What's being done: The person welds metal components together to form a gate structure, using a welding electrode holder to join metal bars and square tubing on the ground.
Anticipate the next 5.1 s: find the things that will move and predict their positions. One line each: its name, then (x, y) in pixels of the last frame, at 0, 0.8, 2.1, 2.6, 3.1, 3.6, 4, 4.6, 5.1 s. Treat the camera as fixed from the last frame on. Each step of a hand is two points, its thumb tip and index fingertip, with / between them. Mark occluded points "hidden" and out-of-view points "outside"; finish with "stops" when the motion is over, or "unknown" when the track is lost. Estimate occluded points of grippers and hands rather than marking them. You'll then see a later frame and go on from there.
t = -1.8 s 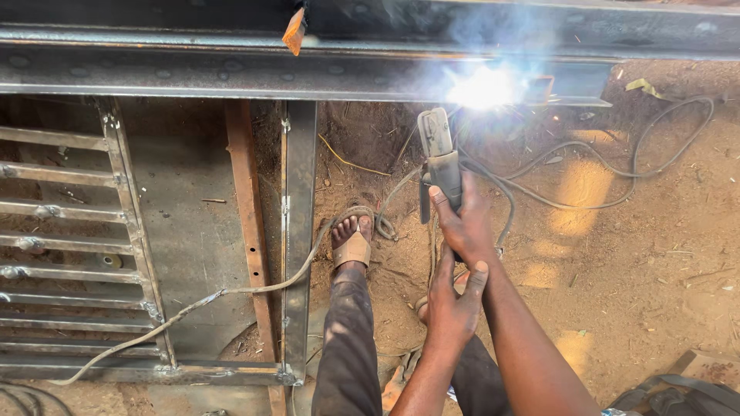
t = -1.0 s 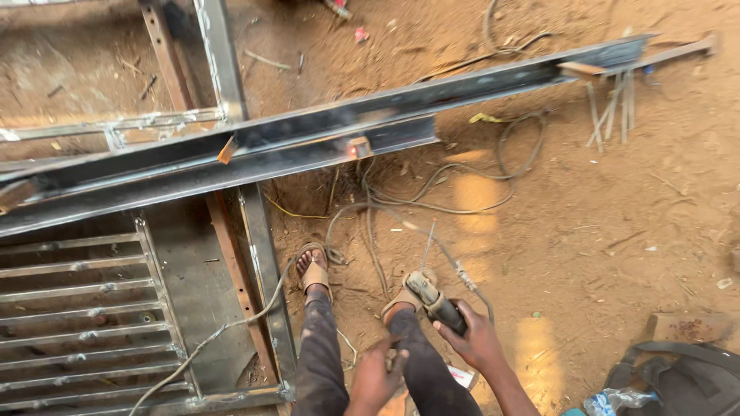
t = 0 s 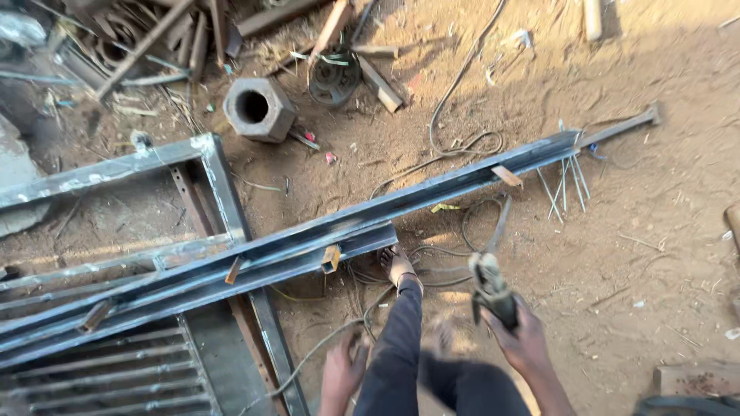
welding electrode holder with cable: (494, 292) (488, 211) (462, 201) (459, 196) (454, 195) (465, 233) (494, 262) (375, 311) (238, 354)
short rusty flat metal bar: (375, 51) (375, 51) (383, 116) (385, 122) (388, 151) (387, 208) (376, 393) outside outside
left hand: (367, 345)/(358, 329) (382, 77)/(377, 52) (386, 148)/(381, 149) (383, 139)/(384, 148) (393, 162)/(395, 175) (390, 230)/(390, 237) (374, 389)/(375, 396) outside outside
right hand: (485, 314)/(496, 299) (475, 212)/(481, 199) (462, 215)/(470, 208) (460, 209)/(465, 203) (458, 212)/(457, 204) (470, 246)/(473, 225) (498, 282)/(495, 259) (383, 331)/(383, 293) (246, 376)/(247, 353)

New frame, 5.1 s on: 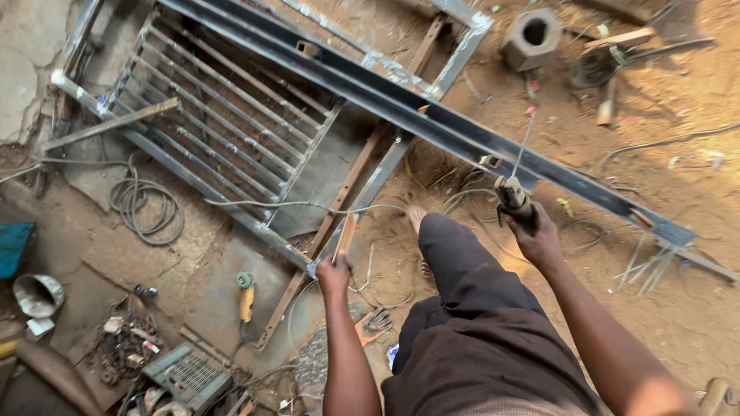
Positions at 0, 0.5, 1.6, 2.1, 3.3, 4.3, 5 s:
welding electrode holder with cable: (516, 202) (465, 137) (372, 72) (375, 69) (388, 90) hidden (463, 204)
short rusty flat metal bar: (345, 238) (357, 132) (356, 36) (358, 32) (355, 50) (351, 63) (404, 36)
left hand: (342, 249)/(347, 260) (353, 139)/(349, 144) (348, 37)/(343, 37) (350, 36)/(343, 35) (345, 51)/(339, 55) (331, 65)/(334, 60) (370, 30)/(391, 21)
right hand: (508, 220)/(520, 207) (460, 151)/(472, 138) (351, 76)/(380, 74) (353, 69)/(372, 72) (369, 91)/(394, 95) (429, 174)/(436, 180) (444, 214)/(460, 218)

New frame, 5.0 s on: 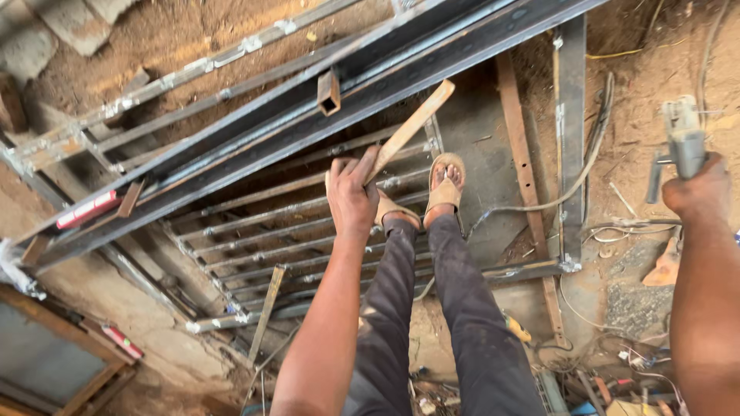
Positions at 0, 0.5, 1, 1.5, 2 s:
welding electrode holder with cable: (686, 141) (644, 169) (566, 210) (649, 205) outside
short rusty flat metal bar: (407, 132) (390, 184) (374, 169) (349, 163) (376, 127)
left hand: (368, 179)/(376, 145) (377, 201)/(375, 196) (371, 192)/(360, 174) (346, 172)/(335, 163) (395, 123)/(375, 122)
right hand: (673, 183)/(705, 163) (635, 204)/(663, 179) (577, 239)/(603, 219) (641, 242)/(675, 221) (713, 182)/outside

